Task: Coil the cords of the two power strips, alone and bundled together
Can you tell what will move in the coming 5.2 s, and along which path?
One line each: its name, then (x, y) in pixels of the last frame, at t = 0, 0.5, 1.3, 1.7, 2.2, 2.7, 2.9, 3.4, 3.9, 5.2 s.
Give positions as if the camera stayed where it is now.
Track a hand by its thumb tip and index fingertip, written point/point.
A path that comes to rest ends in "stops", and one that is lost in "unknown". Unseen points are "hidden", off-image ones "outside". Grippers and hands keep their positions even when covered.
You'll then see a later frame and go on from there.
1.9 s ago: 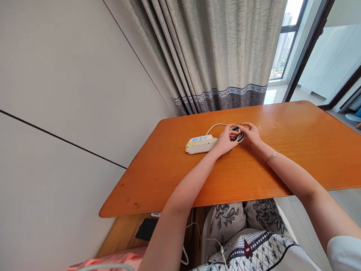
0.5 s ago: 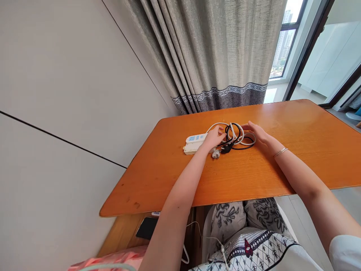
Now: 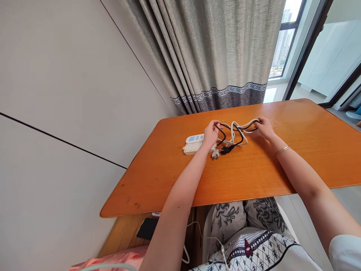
cream-yellow power strip with black cord: (194, 148) (193, 148) (184, 148) (201, 147) (214, 141) (197, 145) (208, 144) (208, 145) (212, 151) (213, 153)
white power strip with blue sockets and white cord: (196, 139) (194, 139) (187, 141) stops
left hand: (221, 124)/(221, 125) (209, 114)/(214, 115) (215, 114)/(215, 103) (228, 120)/(226, 115) (195, 95)/(198, 111) (161, 96)/(169, 102) (168, 92)/(179, 102) (197, 97)/(203, 100) (223, 115)/(223, 127) (163, 95)/(170, 115)
right hand: (252, 125)/(251, 124) (256, 122)/(255, 120) (220, 122)/(220, 99) (243, 92)/(240, 102) (239, 106)/(235, 104) (237, 100)/(231, 112) (229, 113)/(228, 121) (219, 131)/(219, 131) (221, 127)/(214, 112) (232, 146)/(236, 140)

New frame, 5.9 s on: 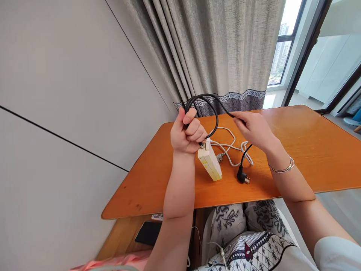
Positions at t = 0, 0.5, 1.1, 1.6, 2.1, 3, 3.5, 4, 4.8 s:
cream-yellow power strip with black cord: (210, 160) (217, 157) (210, 148) (222, 167) (220, 171) (225, 164) (228, 164) (226, 161) (226, 166)
left hand: (176, 105)/(185, 121) (187, 102)/(200, 122) (183, 109)/(196, 120) (213, 111)/(209, 133) (222, 114)/(222, 129) (205, 105)/(209, 125) (208, 107)/(214, 126) (213, 107)/(216, 126) (212, 105)/(220, 123)
right hand: (235, 118)/(227, 115) (222, 136)/(220, 129) (228, 140)/(220, 135) (224, 129)/(222, 114) (231, 120)/(233, 124) (235, 102)/(233, 119) (239, 94)/(233, 113) (239, 96)/(238, 113) (237, 100)/(233, 109)

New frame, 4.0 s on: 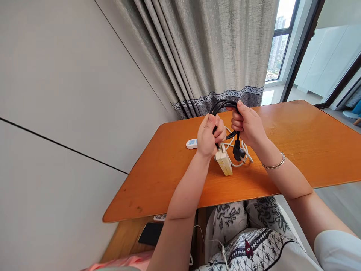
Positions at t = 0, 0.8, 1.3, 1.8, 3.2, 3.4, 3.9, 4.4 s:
cream-yellow power strip with black cord: (223, 160) (224, 166) (223, 161) (215, 154) (217, 163) (219, 159) (216, 168) (219, 165)
left hand: (208, 105)/(212, 125) (207, 104)/(216, 121) (188, 103)/(198, 124) (176, 105)/(194, 128) (184, 105)/(193, 120) (185, 107)/(195, 120) (200, 109)/(205, 123) (205, 109)/(219, 109)
right hand: (234, 93)/(234, 110) (232, 97)/(229, 106) (220, 111)/(219, 116) (213, 131)/(216, 126) (212, 121)/(218, 123) (212, 121)/(218, 124) (228, 101)/(229, 114) (236, 101)/(239, 114)

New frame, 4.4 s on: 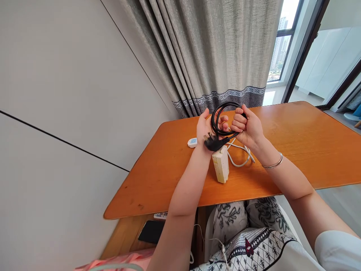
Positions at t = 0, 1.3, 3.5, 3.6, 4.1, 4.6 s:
cream-yellow power strip with black cord: (221, 164) (233, 154) (231, 113) (232, 113) (241, 102) (239, 103)
left hand: (208, 108)/(222, 108) (220, 106)/(224, 118) unknown
right hand: (239, 100)/(242, 113) (252, 93)/(248, 112) (224, 124)/(220, 113) (225, 121)/(222, 114) (237, 103)/(235, 101) (235, 105)/(232, 105)

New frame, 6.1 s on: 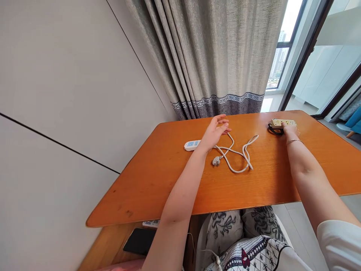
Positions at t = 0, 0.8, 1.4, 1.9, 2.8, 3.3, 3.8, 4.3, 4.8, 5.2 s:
white power strip with blue sockets and white cord: (193, 145) (191, 146) (201, 140) (212, 141) (217, 152) (225, 168) (230, 164) (220, 153) (220, 149) (221, 145)
left hand: (228, 123)/(225, 117) (217, 137)/(221, 135) (206, 125)/(207, 127) (201, 112)/(197, 123) (222, 120)/(225, 119) (229, 129)/(227, 140) (235, 121)/(233, 137) (182, 101)/(189, 120) (183, 101)/(194, 120) (206, 109)/(209, 123)

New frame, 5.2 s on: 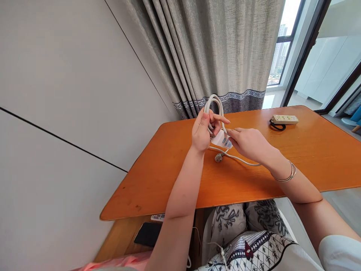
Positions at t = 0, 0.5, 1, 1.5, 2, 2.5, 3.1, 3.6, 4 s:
white power strip with blue sockets and white cord: (222, 139) (226, 148) (224, 150) (232, 163) (233, 160) (235, 161) (220, 144) (210, 137) (216, 145)
left hand: (206, 105)/(209, 119) (230, 124)/(234, 127) (223, 115)/(222, 127) (220, 112)/(226, 132) (214, 107)/(220, 126) (211, 109)/(219, 129) (179, 109)/(201, 119) (181, 109)/(199, 115) (218, 124)/(224, 108)
right hand: (231, 137)/(230, 138) (228, 141)/(231, 142) (238, 123)/(236, 117) (242, 109)/(240, 125) (240, 108)/(233, 119) (239, 106)/(231, 119) (224, 133)/(222, 117) (230, 130)/(220, 125) (225, 154)/(217, 144)

